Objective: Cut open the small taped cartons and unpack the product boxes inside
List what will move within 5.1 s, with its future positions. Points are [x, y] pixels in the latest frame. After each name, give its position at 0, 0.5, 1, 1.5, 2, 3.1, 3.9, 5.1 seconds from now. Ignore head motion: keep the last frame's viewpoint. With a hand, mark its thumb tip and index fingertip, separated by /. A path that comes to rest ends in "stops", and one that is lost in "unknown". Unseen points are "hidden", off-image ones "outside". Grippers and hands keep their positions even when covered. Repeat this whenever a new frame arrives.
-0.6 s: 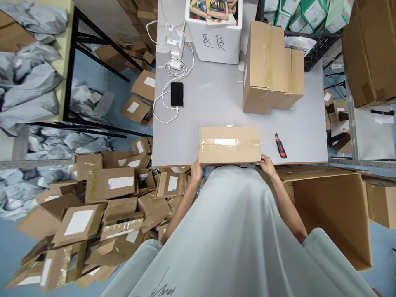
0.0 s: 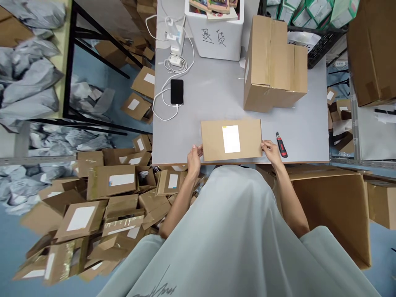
small taped cardboard carton: [231, 139] [231, 139] [232, 139] [235, 142] [244, 141] [235, 138] [220, 131] [230, 131]
left hand: [192, 143]/[204, 144] [197, 153]/[206, 154] [189, 142]/[202, 142] [199, 144]/[207, 143] [208, 141]/[212, 144] [211, 141]/[210, 138] [214, 153]/[210, 153] [213, 135]/[214, 134]
right hand: [261, 142]/[257, 142] [259, 153]/[256, 150] [266, 142]/[261, 142] [263, 143]/[260, 144] [274, 142]/[272, 142] unknown

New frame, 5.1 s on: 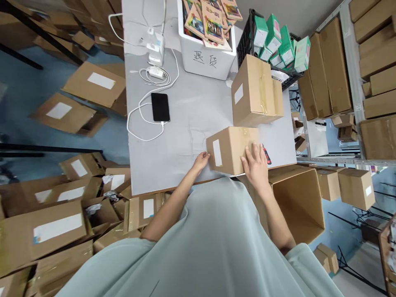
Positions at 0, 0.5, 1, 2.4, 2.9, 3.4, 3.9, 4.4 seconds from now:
small taped cardboard carton: [233, 150] [228, 151] [214, 151] [246, 150] [246, 150] [246, 150] [247, 149] [248, 147]
red and black utility knife: [267, 155] [267, 155] [267, 155] [267, 155] [267, 155] [267, 155] [267, 155] [264, 147]
taller taped carton with white label: [252, 91] [252, 91] [252, 91] [252, 91] [254, 97] [268, 103] [273, 95] [273, 95]
shorter taped cardboard carton: [277, 101] [277, 101] [277, 101] [277, 101] [280, 102] [294, 106] [297, 102] [297, 102]
right hand: [242, 158]/[245, 147] [256, 150]/[252, 148] [239, 149]/[233, 152] [275, 121]/[277, 120] [274, 115]/[271, 115] [286, 118]/[285, 118] unknown

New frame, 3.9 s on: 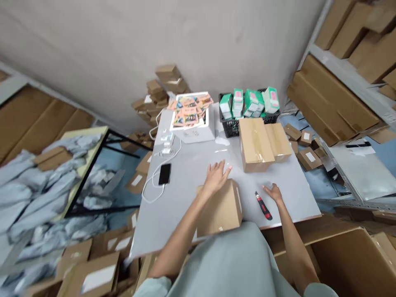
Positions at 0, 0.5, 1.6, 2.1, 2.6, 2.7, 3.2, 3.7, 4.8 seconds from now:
small taped cardboard carton: [220, 208] [219, 206] [211, 208] [202, 210] stops
red and black utility knife: [264, 206] [257, 197] [239, 216] [210, 212] [189, 217] [188, 216] [180, 220] [191, 219] [242, 207]
left hand: [231, 167]/[226, 161] [210, 195]/[207, 184] [176, 213]/[182, 200] [173, 222]/[182, 207] [176, 222]/[183, 208] [176, 221]/[183, 208] [178, 221]/[183, 207] [176, 221]/[183, 208] [163, 222]/[168, 211]

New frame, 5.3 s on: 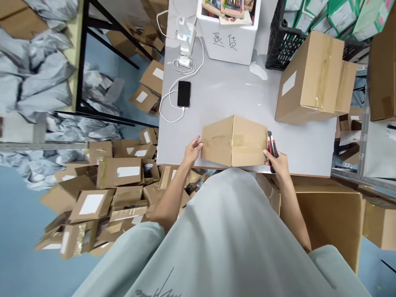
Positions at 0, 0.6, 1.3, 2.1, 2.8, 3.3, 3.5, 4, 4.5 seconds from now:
small taped cardboard carton: [235, 142] [242, 150] [234, 148] stops
red and black utility knife: [273, 147] [271, 149] [222, 167] [219, 163] [219, 161] [226, 174] [224, 173] [223, 169] [224, 177]
left hand: [206, 141]/[200, 136] [216, 136]/[217, 130] [216, 138]/[218, 131] [217, 138]/[219, 132] stops
right hand: [262, 150]/[268, 158] [264, 152]/[268, 153] [221, 174]/[225, 158] [217, 177]/[224, 157] [221, 181]/[225, 159] [225, 186]/[228, 167] [225, 187]/[227, 169] [224, 183]/[227, 164] [225, 191]/[228, 172]

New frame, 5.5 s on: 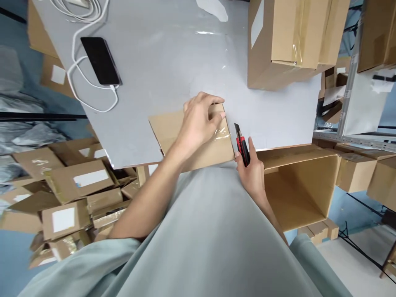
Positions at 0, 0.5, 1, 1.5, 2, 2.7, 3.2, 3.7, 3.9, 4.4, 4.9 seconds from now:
red and black utility knife: [240, 145] [233, 142] [230, 136] [232, 146] [237, 155] [233, 157] [233, 157] [232, 159] [233, 158] [234, 172] [237, 158]
left hand: [224, 115]/[224, 106] [227, 114]/[225, 107] [228, 114]/[225, 107] [225, 116]/[226, 107] [222, 122]/[224, 108] [225, 122]/[225, 108] [229, 122]/[228, 109] [234, 121]/[230, 110] [237, 124]/[232, 109] [238, 128]/[234, 113] [236, 124]/[232, 112]

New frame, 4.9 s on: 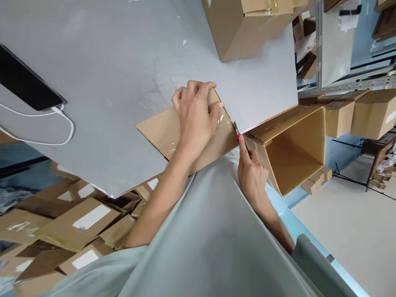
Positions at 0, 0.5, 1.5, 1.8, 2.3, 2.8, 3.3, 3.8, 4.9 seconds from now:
small taped cardboard carton: [189, 134] [196, 132] [206, 123] [195, 134] [165, 153] [191, 130] [173, 136] [168, 138] [178, 132]
red and black utility knife: [239, 138] [246, 130] [240, 105] [223, 109] [214, 118] [234, 110] [183, 138] [175, 144] [176, 139]
left hand: [231, 100]/[220, 89] [227, 104]/[217, 87] [224, 107]/[205, 91] [207, 115]/[186, 99] [62, 165]/[92, 161] [131, 134]/[152, 123] [160, 160]/[153, 135] [161, 160]/[154, 136] [166, 157]/[152, 133]
right hand: [248, 159]/[241, 137] [238, 137]/[241, 125] [239, 110]/[236, 116] [216, 111]/[221, 116] [206, 125]/[212, 125] [226, 120]/[234, 119] [175, 144]/[200, 137] [170, 150]/[185, 138] [184, 138]/[190, 134]

